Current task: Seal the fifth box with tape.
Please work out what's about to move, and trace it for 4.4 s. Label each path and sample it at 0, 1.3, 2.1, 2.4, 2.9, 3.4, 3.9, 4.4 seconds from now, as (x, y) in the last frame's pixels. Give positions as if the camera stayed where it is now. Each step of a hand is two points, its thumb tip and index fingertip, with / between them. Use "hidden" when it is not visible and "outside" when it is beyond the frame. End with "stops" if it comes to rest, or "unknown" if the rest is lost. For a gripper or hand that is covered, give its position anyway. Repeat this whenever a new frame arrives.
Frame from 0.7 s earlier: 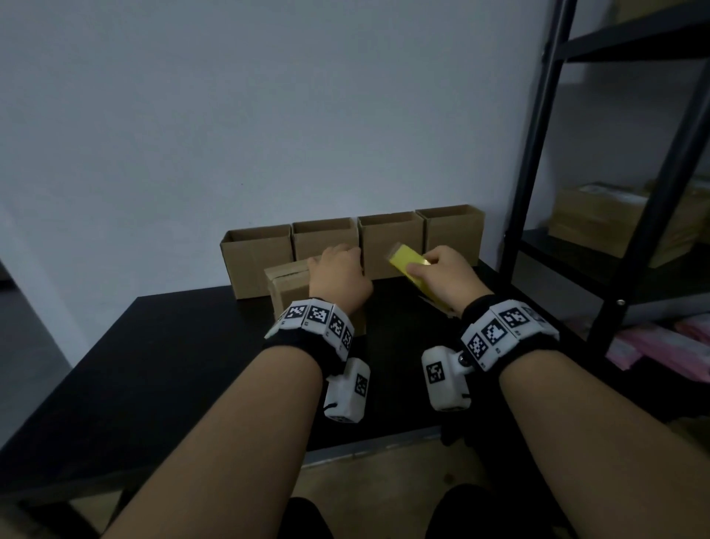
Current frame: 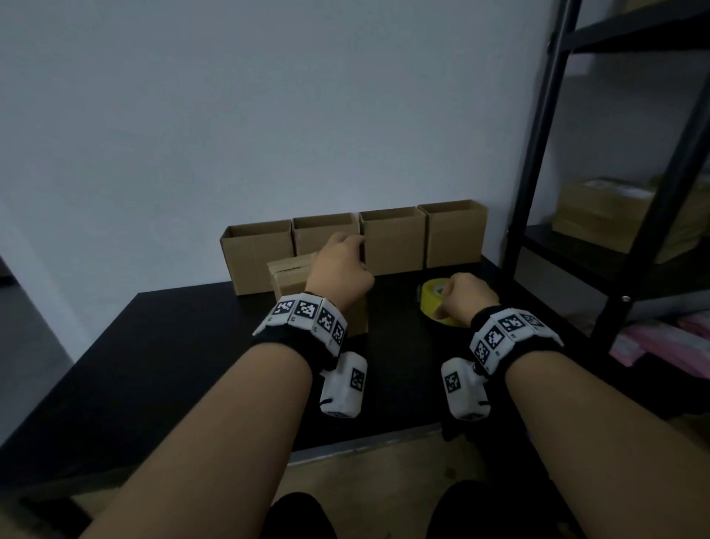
small cardboard box: (306, 287) (328, 298) (316, 271) (313, 301) (304, 297) (203, 271) (173, 278) (185, 269)
yellow tape roll: (440, 300) (465, 301) stops
left hand: (362, 269)/(363, 236) (301, 258)/(291, 236) (283, 262)/(284, 269) (266, 292)/(272, 289) (271, 297)/(270, 307) (159, 293)/(156, 286) (134, 303)/(144, 302) (157, 302)/(166, 295)
right hand: (440, 310)/(453, 294) (355, 258)/(356, 275) (349, 259)/(354, 259) (351, 292)/(348, 293) (340, 292)/(342, 298) (243, 284)/(243, 274) (201, 296)/(213, 277) (200, 303)/(228, 282)

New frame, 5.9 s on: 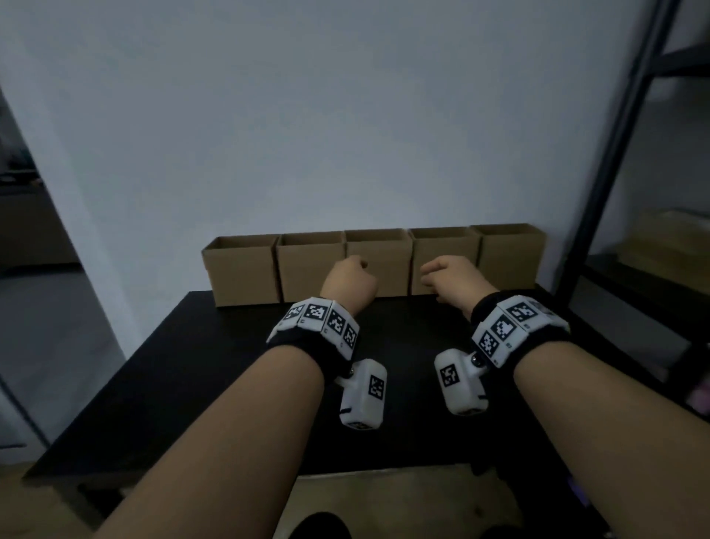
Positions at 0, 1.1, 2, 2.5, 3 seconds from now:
yellow tape roll: (515, 330) (515, 330) (527, 300) (522, 316) (519, 321)
left hand: (367, 280)/(364, 261) (512, 359)/(500, 335) (515, 336)/(498, 332) unknown
right hand: (425, 276)/(418, 271) (549, 304)/(539, 313) (566, 317)/(549, 310) (555, 328)/(545, 317) (540, 334)/(548, 331)

